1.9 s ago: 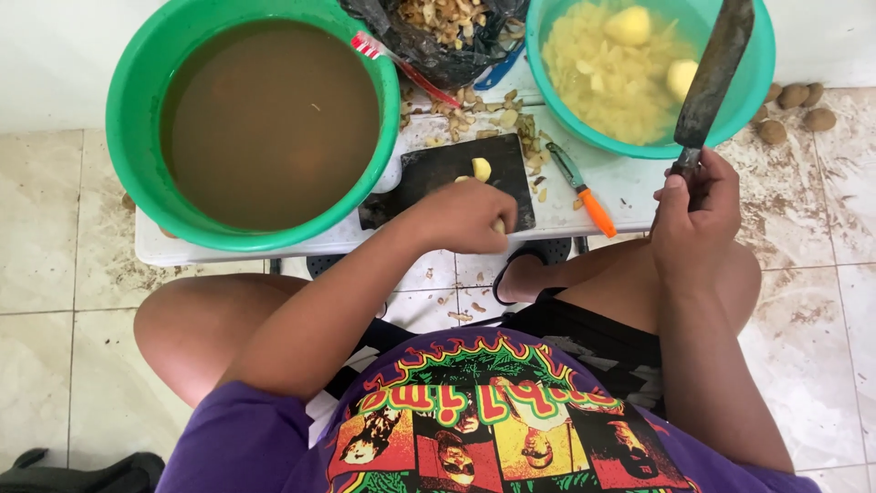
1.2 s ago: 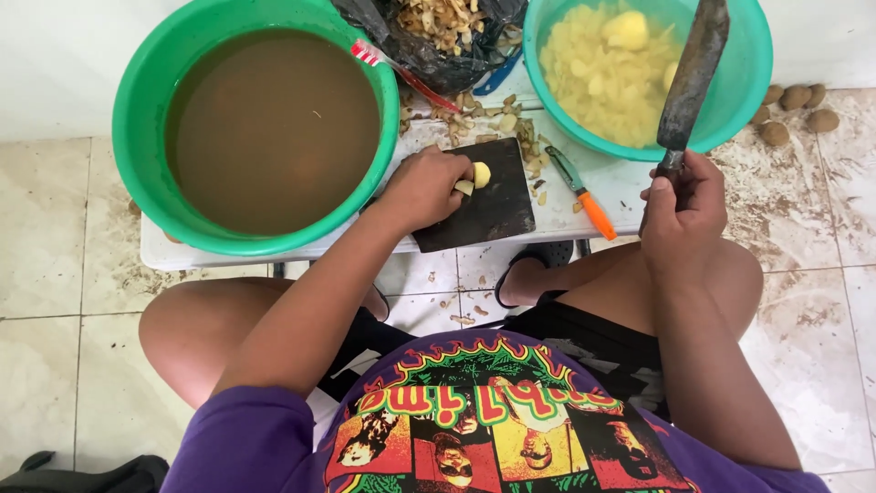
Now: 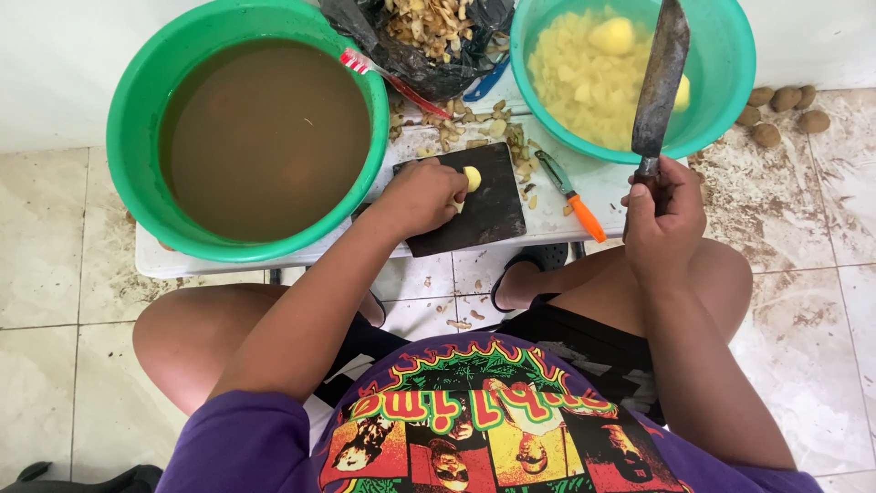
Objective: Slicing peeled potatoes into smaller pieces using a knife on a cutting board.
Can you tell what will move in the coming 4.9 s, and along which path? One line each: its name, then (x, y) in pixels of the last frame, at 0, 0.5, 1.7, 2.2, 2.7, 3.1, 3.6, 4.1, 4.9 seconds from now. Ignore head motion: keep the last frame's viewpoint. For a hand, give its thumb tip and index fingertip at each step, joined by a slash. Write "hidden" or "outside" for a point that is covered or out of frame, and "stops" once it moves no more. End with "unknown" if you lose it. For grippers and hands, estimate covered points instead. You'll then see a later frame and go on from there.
large dark kitchen knife: (656, 103) (655, 99) (624, 114) (488, 200) (483, 202) (485, 190) (496, 174) (488, 184) (480, 197)
peeled potato chunk: (471, 178) (471, 178) (461, 186) (458, 182) (455, 183) (455, 180) (464, 183) (452, 177) (456, 180)
left hand: (449, 209)/(454, 203) (457, 229)/(457, 224) (454, 193)/(476, 159) (452, 191)/(452, 174) (447, 191)/(448, 178) (451, 195)/(448, 173) (459, 197)/(462, 172) (460, 192)/(445, 168) (454, 193)/(451, 178)
right hand: (641, 182)/(657, 157) (639, 180)/(656, 155) (620, 193)/(634, 165) (514, 254)/(519, 227) (509, 248)/(513, 224) (509, 247)/(516, 217) (518, 235)/(528, 207) (512, 239)/(520, 210) (504, 244)/(510, 217)

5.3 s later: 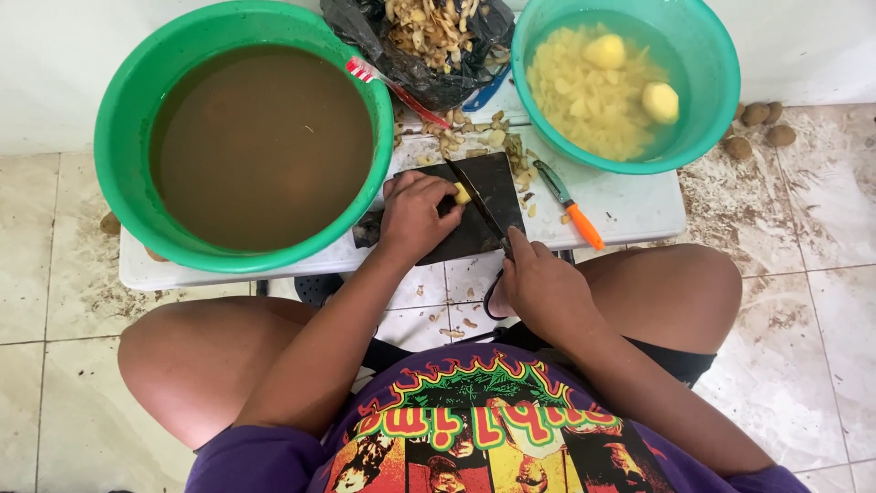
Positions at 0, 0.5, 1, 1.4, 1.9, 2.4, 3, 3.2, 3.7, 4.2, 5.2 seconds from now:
large dark kitchen knife: (486, 214) (485, 213) (484, 219) (483, 224) (502, 201) (483, 214) (471, 224) (471, 226) (471, 230) (485, 255) (485, 252)
peeled potato chunk: (460, 194) (460, 194) (460, 193) (447, 198) (441, 200) (446, 209) stops
left hand: (459, 205)/(455, 191) (457, 212)/(452, 172) (455, 207)/(464, 170) (448, 209)/(455, 182) (432, 212)/(442, 194) (443, 218)/(445, 204) (437, 215)/(437, 207) stops
right hand: (510, 261)/(515, 230) (511, 262)/(516, 231) (504, 270)/(509, 242) (501, 275)/(509, 254) (518, 262)/(524, 234) (505, 275)/(507, 239) (498, 279)/(496, 248) (499, 280)/(498, 251) (497, 281)/(497, 258) (510, 304)/(512, 280) (513, 306)/(513, 279)

